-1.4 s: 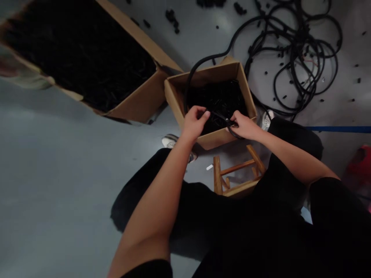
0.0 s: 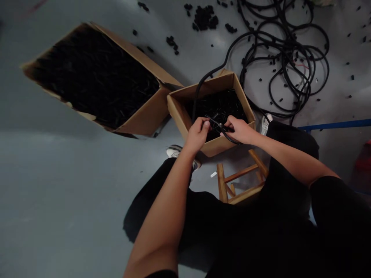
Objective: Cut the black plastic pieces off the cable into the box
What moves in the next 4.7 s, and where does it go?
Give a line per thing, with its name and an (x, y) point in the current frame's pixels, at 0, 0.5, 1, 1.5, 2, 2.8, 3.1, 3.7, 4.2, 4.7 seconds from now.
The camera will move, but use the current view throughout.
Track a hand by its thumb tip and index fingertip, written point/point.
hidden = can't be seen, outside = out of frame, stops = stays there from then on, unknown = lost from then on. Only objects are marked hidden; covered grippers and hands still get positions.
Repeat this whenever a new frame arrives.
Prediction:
long black corrugated cable: (195, 105) (197, 101) (195, 95) (193, 98) (202, 98) (186, 113) (183, 119) (184, 115) (192, 100) (192, 109)
left hand: (212, 122)/(209, 125) (212, 119)/(210, 128) (204, 113)/(197, 115) (209, 113)/(204, 117) (213, 118)/(212, 125) (212, 123)/(209, 123) (214, 125)/(209, 125) (213, 123)/(210, 122) (211, 119)/(204, 119) (216, 121)/(212, 124)

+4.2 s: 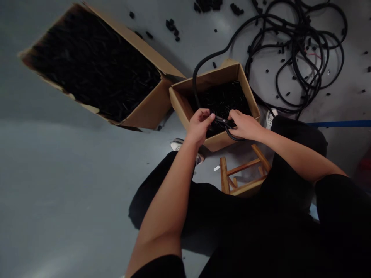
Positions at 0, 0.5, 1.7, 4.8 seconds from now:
black-handled scissors: (226, 123) (228, 123) (228, 123) (306, 74)
long black corrugated cable: (196, 94) (195, 104) (180, 116) (161, 217)
left hand: (215, 115)/(208, 114) (220, 118)/(216, 120) (216, 122)/(216, 119) (189, 165)/(179, 156)
right hand: (229, 129)/(228, 121) (226, 129)/(231, 120) (227, 128)/(232, 122) (286, 79)/(286, 64)

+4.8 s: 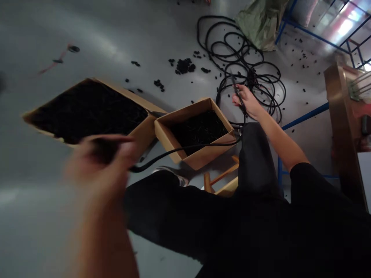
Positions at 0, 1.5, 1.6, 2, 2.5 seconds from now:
black-handled scissors: (237, 90) (185, 119) (186, 120) (187, 122) (193, 122)
long black corrugated cable: (142, 168) (189, 130) (191, 130) (198, 135) hidden
left hand: (160, 130)/(155, 134) (198, 129)/(199, 123) (199, 128)/(201, 125) (205, 134)/(204, 130) unknown
right hand: (225, 94)/(225, 88) (193, 110)/(178, 121) unknown

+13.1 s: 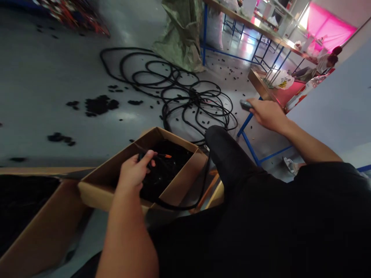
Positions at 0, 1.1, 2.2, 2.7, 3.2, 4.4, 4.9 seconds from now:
black-handled scissors: (148, 155) (149, 157) (153, 161) (153, 160) (154, 161) (142, 176) (147, 185)
long black corrugated cable: (160, 202) (160, 201) (159, 196) (159, 195) (161, 197) (161, 201) (168, 204)
smartphone: (246, 105) (226, 141) (228, 148) (233, 154) (225, 148) stops
left hand: (156, 152)/(155, 157) (153, 155)/(156, 156) (159, 159)/(161, 160) (158, 160)/(161, 160) (161, 161)/(162, 161) (151, 164)/(149, 170) (151, 177)/(150, 180)
right hand: (252, 110)/(247, 103) (233, 151)/(226, 143) (220, 143)/(213, 142) (240, 154)/(240, 152) (232, 145)/(230, 143) (230, 145)/(227, 144) (231, 149)/(229, 149)

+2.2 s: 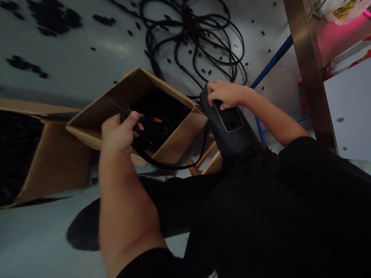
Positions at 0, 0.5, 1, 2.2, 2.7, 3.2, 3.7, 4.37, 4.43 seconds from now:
black-handled scissors: (131, 116) (131, 115) (134, 117) (120, 134) (131, 143) (136, 134) (134, 131) stops
long black corrugated cable: (146, 157) (147, 155) (150, 157) (149, 162) (159, 164) (159, 160) (160, 159) stops
smartphone: (229, 114) (235, 124) (226, 115) (225, 116) (227, 117) (225, 120) stops
left hand: (139, 115)/(142, 117) (138, 116)/(142, 116) (143, 117)/(145, 118) (127, 121)/(129, 127) (135, 135)/(134, 138) (138, 134)/(140, 130) (137, 133)/(141, 129) (140, 127)/(143, 129) (140, 128)/(144, 129)
right hand: (220, 107)/(212, 103) (242, 126)/(244, 123) (234, 114)/(232, 109) (232, 112)/(228, 109) (233, 118)/(230, 116) (230, 128)/(233, 121) (232, 133)/(230, 120) stops

